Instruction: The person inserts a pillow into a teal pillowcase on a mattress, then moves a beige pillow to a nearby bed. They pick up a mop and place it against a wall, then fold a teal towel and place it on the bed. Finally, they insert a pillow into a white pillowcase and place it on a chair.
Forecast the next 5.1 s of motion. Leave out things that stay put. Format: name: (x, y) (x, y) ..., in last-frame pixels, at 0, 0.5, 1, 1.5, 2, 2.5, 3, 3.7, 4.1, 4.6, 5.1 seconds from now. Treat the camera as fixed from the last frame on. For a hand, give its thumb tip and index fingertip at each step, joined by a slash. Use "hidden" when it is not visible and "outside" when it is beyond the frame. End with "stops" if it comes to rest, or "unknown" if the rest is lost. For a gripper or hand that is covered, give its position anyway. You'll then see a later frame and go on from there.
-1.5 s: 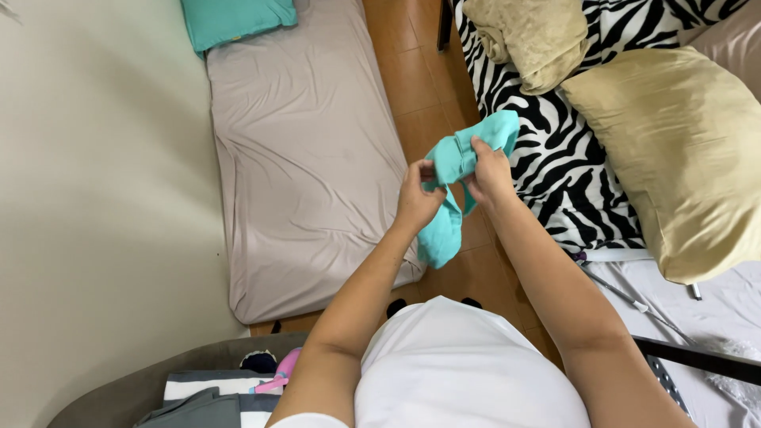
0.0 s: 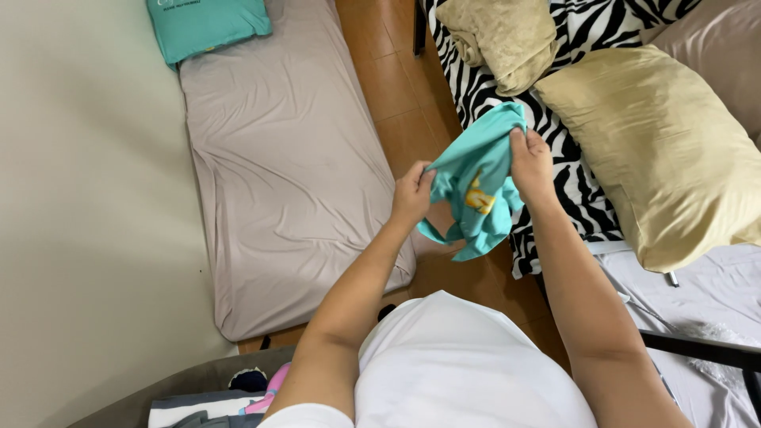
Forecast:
teal printed pillowcase: (476, 181) (441, 200) (414, 205) (415, 206) (411, 223) (457, 182) (516, 136) (614, 125) (595, 151) (573, 176) (583, 165)
left hand: (433, 171)/(434, 170) (454, 148)/(453, 147) (441, 180)/(429, 156) (417, 158)/(418, 157) (447, 189)/(441, 160) (457, 138)/(462, 139) (510, 134)/(516, 128) (598, 119)/(600, 117) (584, 123)/(594, 115) (599, 96)/(599, 96) (622, 86)/(618, 78)
right hand: (515, 129)/(503, 138) (432, 213)/(440, 214) (440, 175)/(435, 180) (439, 169)/(438, 166) (466, 165)/(468, 170) (488, 159)/(495, 141) (552, 126)/(550, 122) (655, 149)/(674, 135) (595, 167)/(612, 169) (583, 173)/(587, 179) (663, 149)/(621, 145)

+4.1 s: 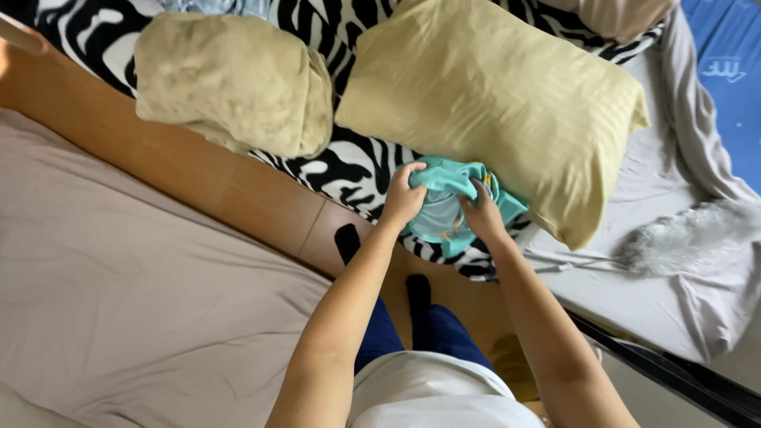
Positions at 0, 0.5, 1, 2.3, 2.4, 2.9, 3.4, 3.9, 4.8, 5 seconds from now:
teal printed pillowcase: (452, 204) (446, 207) (453, 189) stops
yellow-beige pillow: (493, 105) (493, 105) (493, 105) (498, 50) (489, 27) outside outside stops
pale pink pillowcase: (618, 14) (618, 14) (618, 14) (618, 14) (618, 14) (618, 14) (618, 14) (618, 14) outside outside
white pillow with teal feather print: hidden hidden hidden hidden hidden hidden hidden hidden outside (709, 1)
left hand: (420, 186)/(422, 165) (409, 127)/(408, 118) (423, 104)/(411, 88) (437, 24)/(438, 44) outside/(413, 17) outside outside (479, 4)/(483, 11) (491, 16)/(491, 17) (498, 14)/(497, 12)
right hand: (460, 196)/(474, 179) (451, 191)/(457, 185) (507, 140)/(465, 150) (514, 82)/(497, 93) (496, 61)/(478, 67) outside outside (521, 39)/(509, 39) outside/(559, 1) outside

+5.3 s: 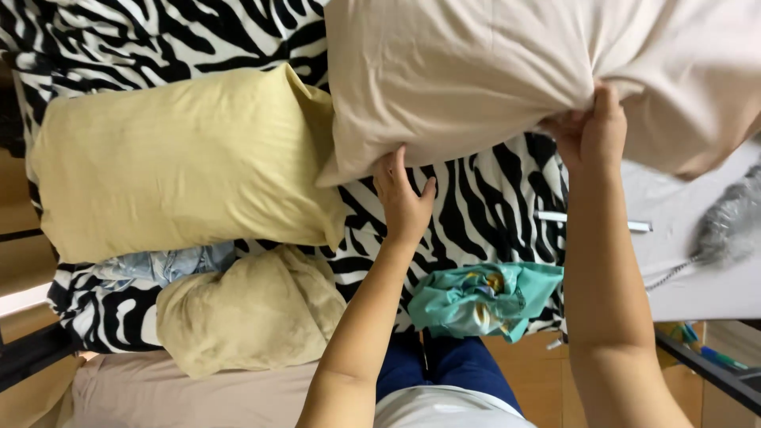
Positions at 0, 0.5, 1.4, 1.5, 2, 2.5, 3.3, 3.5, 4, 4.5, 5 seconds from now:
pale pink pillowcase: (523, 77) (531, 155) (512, 155) (510, 158) (511, 196) (533, 267) (402, 381) outside outside outside outside
white pillow with teal feather print: (681, 51) (734, 189) (696, 193) (687, 205) (663, 269) (665, 340) outside outside outside (549, 382) outside
left hand: (434, 180)/(402, 146) (446, 237)/(436, 214) (542, 303)/(543, 291) (565, 305)/(565, 291) (541, 279)/(543, 260) (560, 302)/(571, 290) outside outside outside outside outside
right hand: (600, 83)/(582, 98) (566, 210)/(552, 215) (632, 239)/(657, 234) (614, 243)/(607, 240) (642, 315)/(629, 301) (622, 381)/(685, 352) (564, 411)/(561, 393) outside outside/(516, 418) (613, 360)/(621, 339) (577, 349)/(571, 320)

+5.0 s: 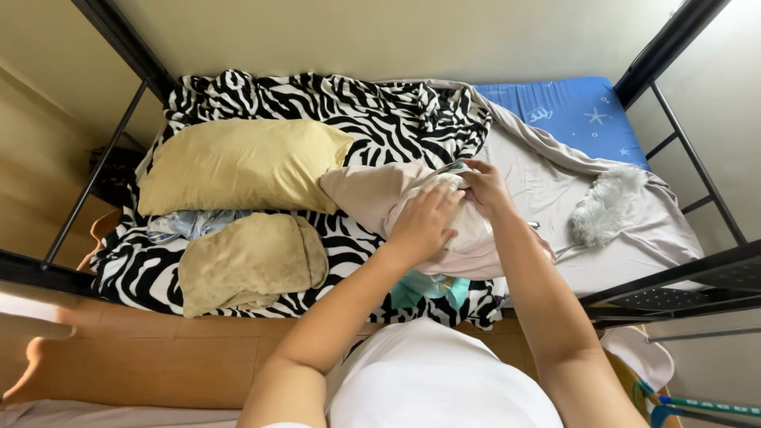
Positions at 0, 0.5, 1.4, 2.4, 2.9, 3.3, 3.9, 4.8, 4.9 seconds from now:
pale pink pillowcase: (392, 204) (402, 211) (393, 188) (356, 253) (414, 219) (393, 214) (405, 185) (424, 179) (427, 176)
white pillow with teal feather print: (458, 202) (469, 231) (354, 215) (382, 196) (486, 177) (509, 189) (505, 226) (525, 288) (522, 287)
left hand: (461, 224)/(459, 190) (449, 224)/(449, 213) (405, 235)/(416, 207) (412, 173)/(413, 154) (420, 188)/(402, 181) (436, 207)/(431, 206) (413, 178)/(423, 180) (477, 225)/(473, 228) (478, 219)/(474, 224)
right hand: (463, 171)/(459, 162) (485, 242)/(497, 240) (448, 243)/(453, 234) (371, 223)/(421, 189) (469, 200)/(522, 193) (469, 211)/(503, 179) (552, 229)/(556, 227) (469, 247)/(485, 239) (471, 242)/(482, 242)

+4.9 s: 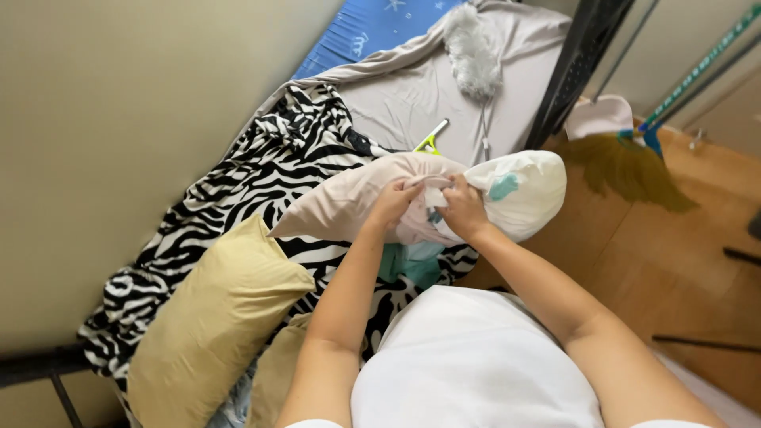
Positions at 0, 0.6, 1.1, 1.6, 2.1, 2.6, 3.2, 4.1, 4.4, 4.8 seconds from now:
pale pink pillowcase: (351, 200) (392, 172) (509, 180) (655, 143) outside outside outside outside outside outside
white pillow with teal feather print: (505, 194) (592, 215) (692, 332) (729, 349) (757, 391) outside outside outside outside outside
left hand: (422, 185)/(422, 190) (434, 145)/(443, 143) (606, 254)/(628, 228) (716, 226)/(702, 210) outside outside outside outside outside outside
right hand: (436, 206)/(443, 196) (546, 215)/(542, 210) (710, 284)/(715, 274) outside outside outside outside outside outside outside

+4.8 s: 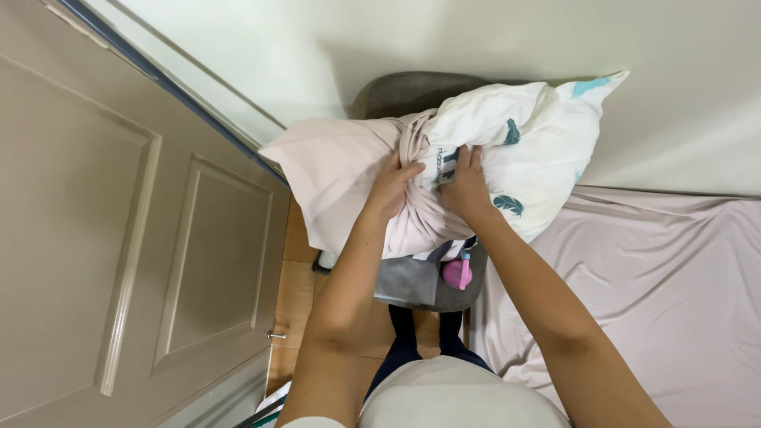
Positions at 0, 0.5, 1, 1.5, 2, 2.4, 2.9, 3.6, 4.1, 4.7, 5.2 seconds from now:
pale pink pillowcase: (351, 181) (337, 139) (373, 153) (373, 153) (373, 153) (373, 153) hidden hidden hidden hidden hidden
white pillow with teal feather print: (517, 155) (505, 142) (519, 145) (519, 145) (519, 145) hidden hidden hidden hidden hidden hidden
pink spray bottle: (458, 272) (458, 272) (458, 272) (474, 265) (377, 391) outside outside outside outside outside outside
left hand: (421, 165)/(419, 146) (408, 122)/(396, 96) (427, 202)/(425, 185) (448, 282)/(445, 274) (399, 401)/(383, 388) outside outside outside outside outside outside
right hand: (437, 190)/(468, 143) (434, 167)/(429, 134) (463, 250)/(472, 248) (477, 261)/(482, 258) (389, 391)/(388, 381) outside outside outside outside outside outside

